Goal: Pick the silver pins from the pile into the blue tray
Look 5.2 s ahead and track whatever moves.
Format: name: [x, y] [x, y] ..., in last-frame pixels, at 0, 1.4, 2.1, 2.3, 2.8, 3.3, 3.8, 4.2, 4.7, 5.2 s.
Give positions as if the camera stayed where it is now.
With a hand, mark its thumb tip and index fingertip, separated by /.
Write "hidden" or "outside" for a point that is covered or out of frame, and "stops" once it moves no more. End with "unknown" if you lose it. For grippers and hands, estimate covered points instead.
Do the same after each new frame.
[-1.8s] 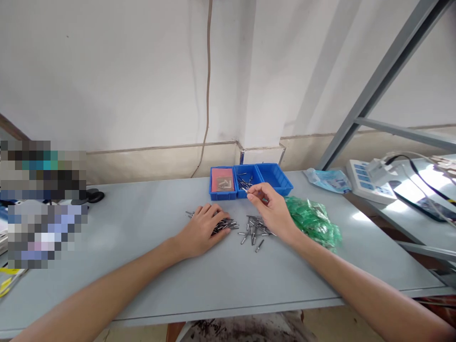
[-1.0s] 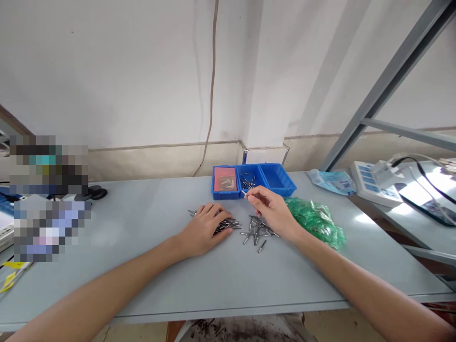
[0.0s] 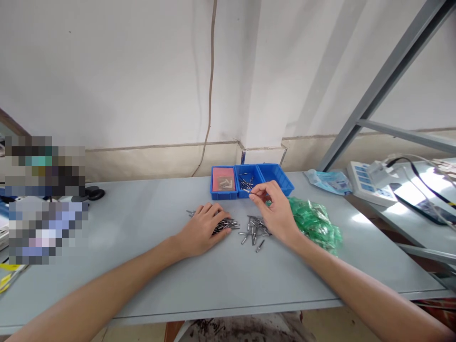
silver pin: [247, 192] [242, 200] [252, 188] [255, 188] hidden hidden hidden hidden hidden hidden
pile of silver pins: [256, 230] [256, 230] [256, 230] [256, 230] [256, 230] [256, 230] [252, 229] [256, 231] [252, 224] [250, 222]
right hand: [253, 194]/[252, 196] [249, 201]/[248, 202] [253, 188]/[255, 200] [255, 185]/[257, 197] [248, 197]/[249, 195] [255, 212]/[252, 211] [248, 244]/[250, 220] [269, 259]/[245, 215] [251, 229]/[249, 221] [246, 209]/[249, 216]

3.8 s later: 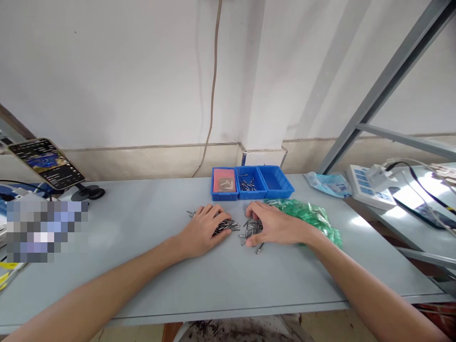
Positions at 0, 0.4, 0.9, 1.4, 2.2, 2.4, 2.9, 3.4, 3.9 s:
right hand: [248, 245]/[250, 221] [269, 260]/[245, 216] [252, 231]/[249, 222] [247, 210]/[249, 217] [249, 202]/[252, 205] [249, 204]/[252, 207] [249, 201]/[243, 205] stops

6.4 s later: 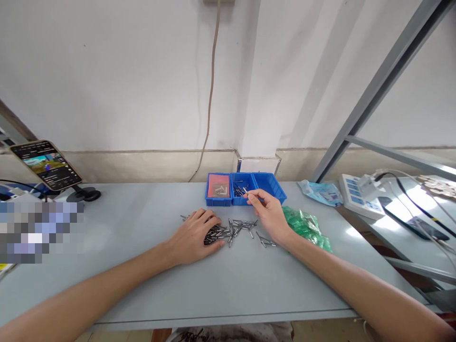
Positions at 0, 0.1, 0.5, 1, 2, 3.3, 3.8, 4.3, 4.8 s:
silver pin: [245, 192] [245, 191] [239, 200] [241, 197] [251, 191] [251, 189] [249, 190] stops
right hand: [249, 194]/[246, 197] [248, 195]/[246, 197] [244, 202]/[241, 202] [245, 199]/[242, 203] [250, 194]/[252, 199] [253, 192]/[252, 195] [251, 194]/[250, 197] stops

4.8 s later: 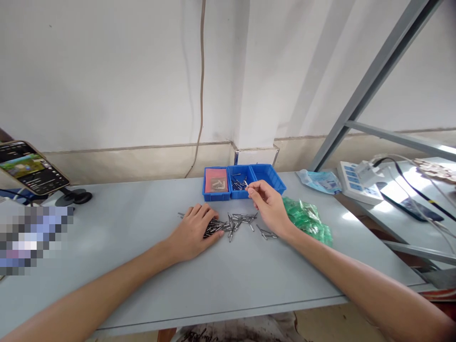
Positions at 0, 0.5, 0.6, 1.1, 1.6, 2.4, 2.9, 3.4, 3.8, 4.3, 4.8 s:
silver pin: [247, 185] [248, 184] [248, 184] [247, 185] [241, 191] [238, 192] [237, 196] [239, 190] [244, 186] [242, 190] [239, 191]
right hand: [250, 189]/[249, 192] [250, 189]/[249, 191] [250, 188]/[249, 192] [251, 189]/[248, 191] [247, 193]/[245, 194] [242, 195]/[239, 197] [243, 199]/[241, 199] [244, 192]/[241, 198] [247, 188]/[244, 195] [248, 193]/[245, 194] [245, 194]/[242, 195]

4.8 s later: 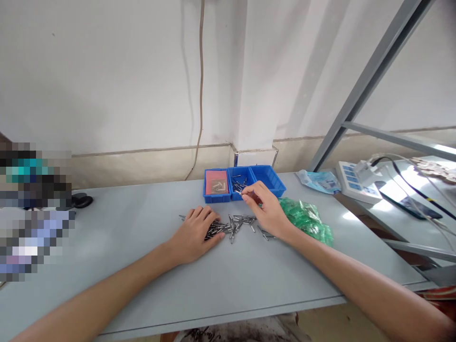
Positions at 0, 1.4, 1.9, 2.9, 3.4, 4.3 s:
silver pin: [239, 192] [245, 186] [246, 185] [246, 184] [245, 185] [243, 188]

